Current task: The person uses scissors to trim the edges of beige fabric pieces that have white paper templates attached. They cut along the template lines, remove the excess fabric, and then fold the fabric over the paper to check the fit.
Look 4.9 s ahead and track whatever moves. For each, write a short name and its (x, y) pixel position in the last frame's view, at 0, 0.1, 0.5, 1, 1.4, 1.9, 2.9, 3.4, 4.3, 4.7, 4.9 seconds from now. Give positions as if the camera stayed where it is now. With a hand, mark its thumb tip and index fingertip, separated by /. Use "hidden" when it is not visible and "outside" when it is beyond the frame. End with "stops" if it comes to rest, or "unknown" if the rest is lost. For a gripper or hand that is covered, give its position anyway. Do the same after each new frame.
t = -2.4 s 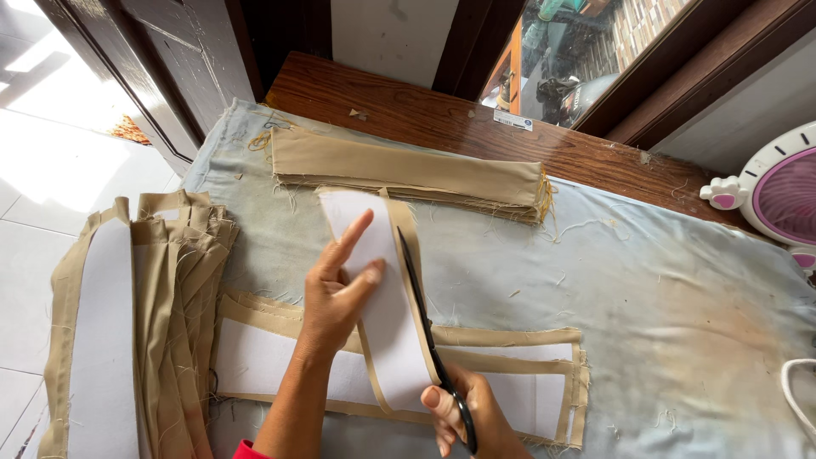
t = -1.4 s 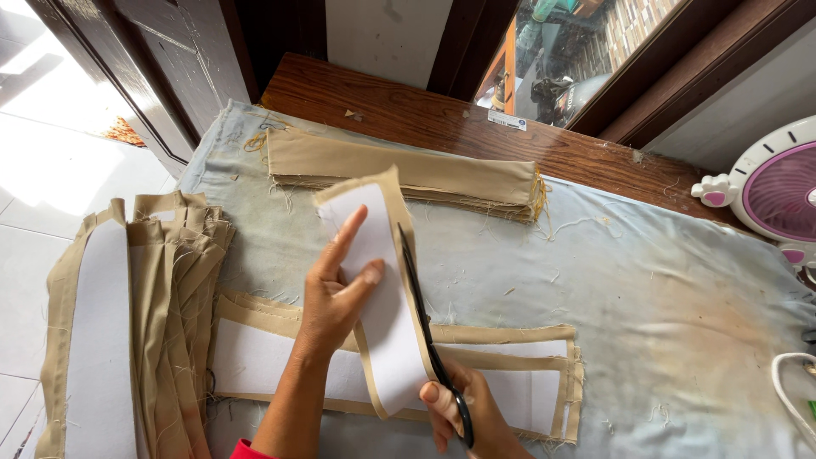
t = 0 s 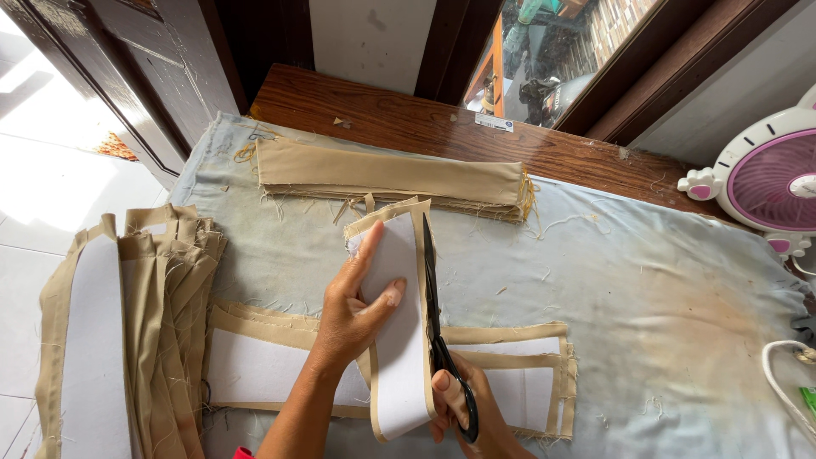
black scissors: (435, 325) (434, 327) (424, 332) (425, 330) (425, 330) (435, 325) (444, 323) (461, 313) (528, 283) (443, 311) (420, 322)
beige collar piece with white template: (399, 334) (398, 331) (386, 330) (389, 329) (388, 330) (401, 337) (404, 342) (401, 340) (399, 336) (296, 297) (289, 269)
left hand: (397, 287)/(379, 226) (395, 286)/(375, 225) (378, 279)/(360, 219) (384, 280)/(364, 220) (385, 283)/(367, 221) (397, 293)/(384, 230) (406, 301)/(400, 238) (404, 298)/(403, 243) (472, 419)/(414, 351) (341, 261)/(351, 249) (347, 232)/(348, 217)
right hand: (433, 372)/(428, 388) (432, 376)/(429, 396) (423, 382)/(425, 397) (421, 378)/(425, 397) (420, 376)/(424, 398) (436, 369)/(431, 392) (442, 361)/(445, 398) (450, 347)/(441, 368) (486, 323)/(490, 329) (435, 369)/(433, 368) (424, 381)/(426, 389)

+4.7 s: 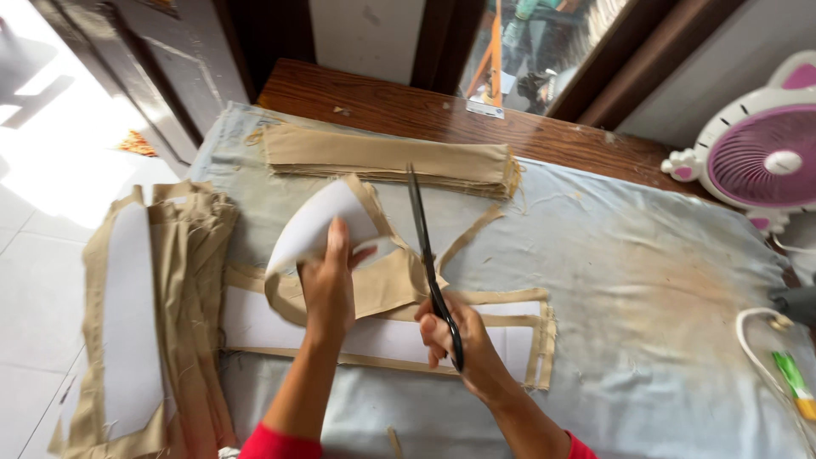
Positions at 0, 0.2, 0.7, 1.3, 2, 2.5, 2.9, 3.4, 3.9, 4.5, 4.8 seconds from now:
black scissors: (430, 270) (409, 281) (413, 281) (412, 280) (418, 285) (419, 282) (419, 282) (422, 281) stops
beige collar piece with white template: (300, 255) (294, 233) (297, 246) (296, 247) (293, 252) (297, 255) (297, 255) (303, 259) stops
left hand: (339, 224)/(348, 216) (344, 201)/(346, 190) (351, 216)/(353, 203) (352, 220)/(351, 207) (350, 223)/(347, 211) (359, 230)/(352, 213) (361, 231)/(355, 215) (370, 237)/(358, 218) (376, 240)/(368, 217) (378, 242)/(371, 220) (381, 244)/(377, 225)
right hand: (421, 320)/(421, 321) (412, 330)/(416, 341) (420, 330)/(426, 340) (419, 326)/(427, 341) (421, 332)/(442, 344) (425, 333)/(436, 340) (423, 330)/(442, 343) (424, 331)/(437, 338) (423, 324)/(439, 338) stops

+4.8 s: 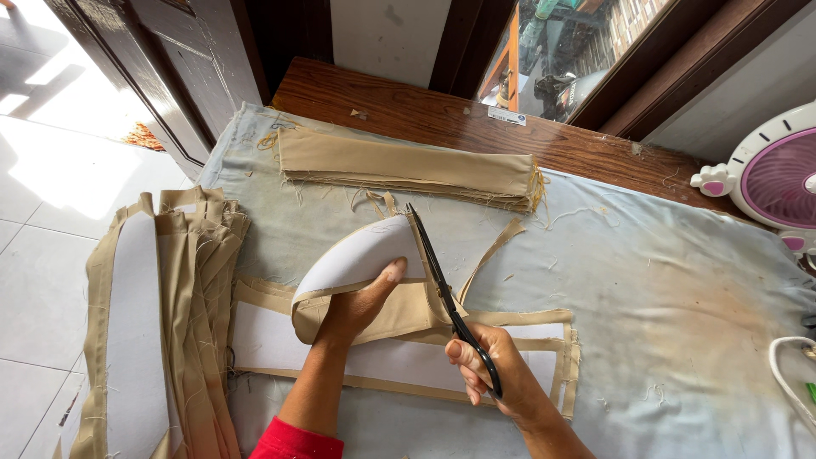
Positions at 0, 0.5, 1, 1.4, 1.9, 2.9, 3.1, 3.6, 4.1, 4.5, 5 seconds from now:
black scissors: (447, 298) (473, 339) (475, 364) (468, 361) (469, 359) (506, 263) (513, 219) (523, 190) (474, 231) (439, 389) (443, 399)
beige collar piece with white template: (321, 278) (313, 268) (338, 240) (335, 242) (336, 239) (384, 309) (411, 289) (361, 263) (392, 244) (325, 228) (336, 226)
left hand: (400, 262)/(395, 240) (382, 248)/(398, 239) (393, 239)/(424, 251) (392, 241)/(418, 254) (392, 239)/(419, 252) (491, 339)/(476, 361) (350, 338)/(356, 249) (342, 220)/(341, 214) (403, 320)/(405, 294) (344, 275)/(353, 276) (358, 275)/(371, 267)
right hand: (444, 346)/(464, 361) (484, 399)/(478, 401) (493, 419)/(495, 435) (484, 415)/(493, 430) (482, 415)/(500, 430) (478, 298)/(484, 308) (490, 265)/(490, 270) (504, 226)/(487, 231) (433, 256)/(437, 262) (466, 458)/(450, 446) outside

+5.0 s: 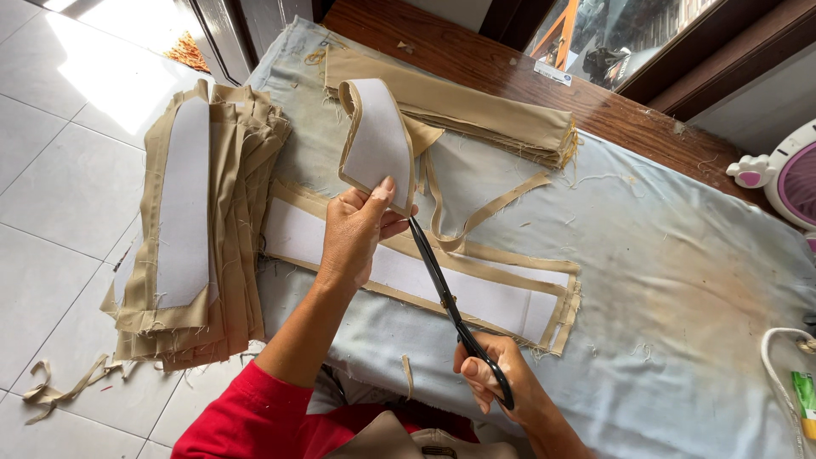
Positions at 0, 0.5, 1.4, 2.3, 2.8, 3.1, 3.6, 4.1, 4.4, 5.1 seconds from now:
black scissors: (450, 305) (447, 310) (457, 309) (557, 210) (620, 257) (623, 263) stops
beige collar piece with white template: (377, 134) (374, 143) (379, 144) (379, 150) (362, 159) (365, 155) (371, 156) (392, 162) (407, 176) (407, 187)
long thin beige fabric strip: (459, 237) (459, 237) (459, 237) (459, 237) (459, 237) (459, 237) (449, 214) hidden hidden hidden
left hand: (391, 182)/(402, 181) (390, 191)/(400, 197) (397, 191)/(410, 197) (393, 219)/(393, 212) (359, 229)/(364, 226) (354, 225)/(361, 222) (371, 228)/(364, 215) (394, 220)/(390, 219) (422, 245)/(419, 239) (402, 209)/(405, 200)
right hand: (460, 365)/(459, 373) (454, 367)/(460, 380) (459, 363)/(473, 377) (556, 265)/(553, 255) (608, 300)/(632, 290) (533, 238)/(538, 230) (436, 181)/(435, 179) outside (486, 251)/(481, 238) (441, 224)/(441, 224)

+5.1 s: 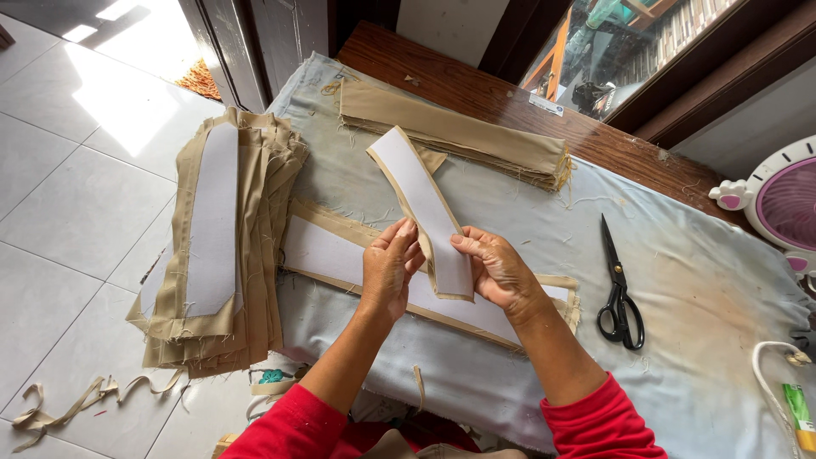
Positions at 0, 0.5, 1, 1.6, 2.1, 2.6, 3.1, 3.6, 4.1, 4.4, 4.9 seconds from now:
beige collar piece with white template: (418, 204) (426, 238) (430, 256) (431, 254) (435, 262) (445, 271) (444, 277) (469, 265) (485, 251) (483, 245) (493, 245)
left hand: (414, 224)/(415, 217) (408, 180)/(413, 179) (390, 155)/(392, 149) (363, 161)/(359, 175) (376, 153)/(398, 159) (435, 182)/(432, 172) (423, 179)/(421, 178) (435, 209)/(426, 204) (390, 188)/(382, 188) (403, 204)/(395, 201) (425, 226)/(422, 219)
right hand: (450, 238)/(450, 239) (459, 284)/(458, 285) (478, 282)/(475, 268) (422, 210)/(428, 219) (413, 225)/(419, 231) (438, 161)/(440, 152) (452, 171)/(434, 147) (435, 179)/(434, 189) (416, 206)/(413, 212) (420, 206)/(425, 179) (433, 209)/(439, 202)

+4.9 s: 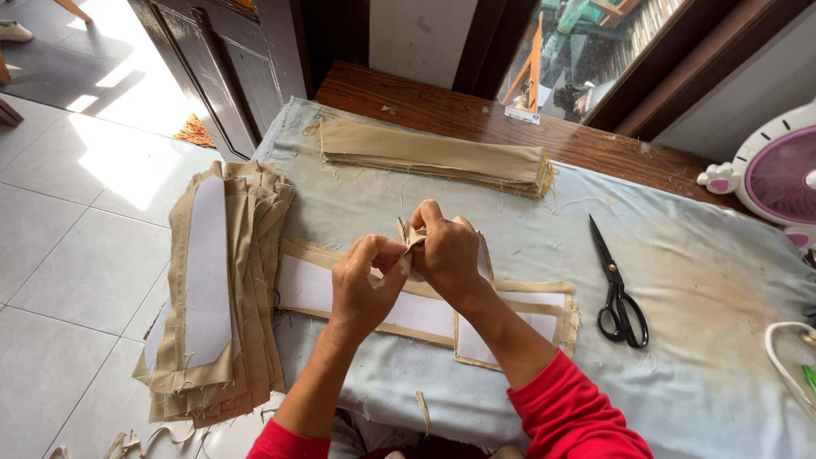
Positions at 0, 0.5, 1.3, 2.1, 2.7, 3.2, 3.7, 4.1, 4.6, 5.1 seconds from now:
beige collar piece with white template: (474, 268) (444, 259) (427, 276) (434, 278) (394, 253) (391, 229) (372, 212) (381, 225) (379, 216) (376, 240)
left hand: (404, 257)/(400, 252) (393, 248)/(375, 248) (384, 228)/(388, 228) (379, 235)/(385, 243) (322, 182)/(335, 207) (331, 182)/(337, 186) (345, 185)/(341, 157) (358, 188)/(368, 177) (326, 179)/(327, 171) (361, 237)/(388, 215)
right hand: (414, 238)/(418, 230) (430, 225)/(445, 214) (409, 247)/(411, 205) (427, 192)/(427, 196) (408, 276)/(402, 261) (423, 235)/(431, 235) (443, 238)/(421, 232) (439, 294)/(410, 287) (422, 265)/(424, 252) (426, 266)/(412, 249)

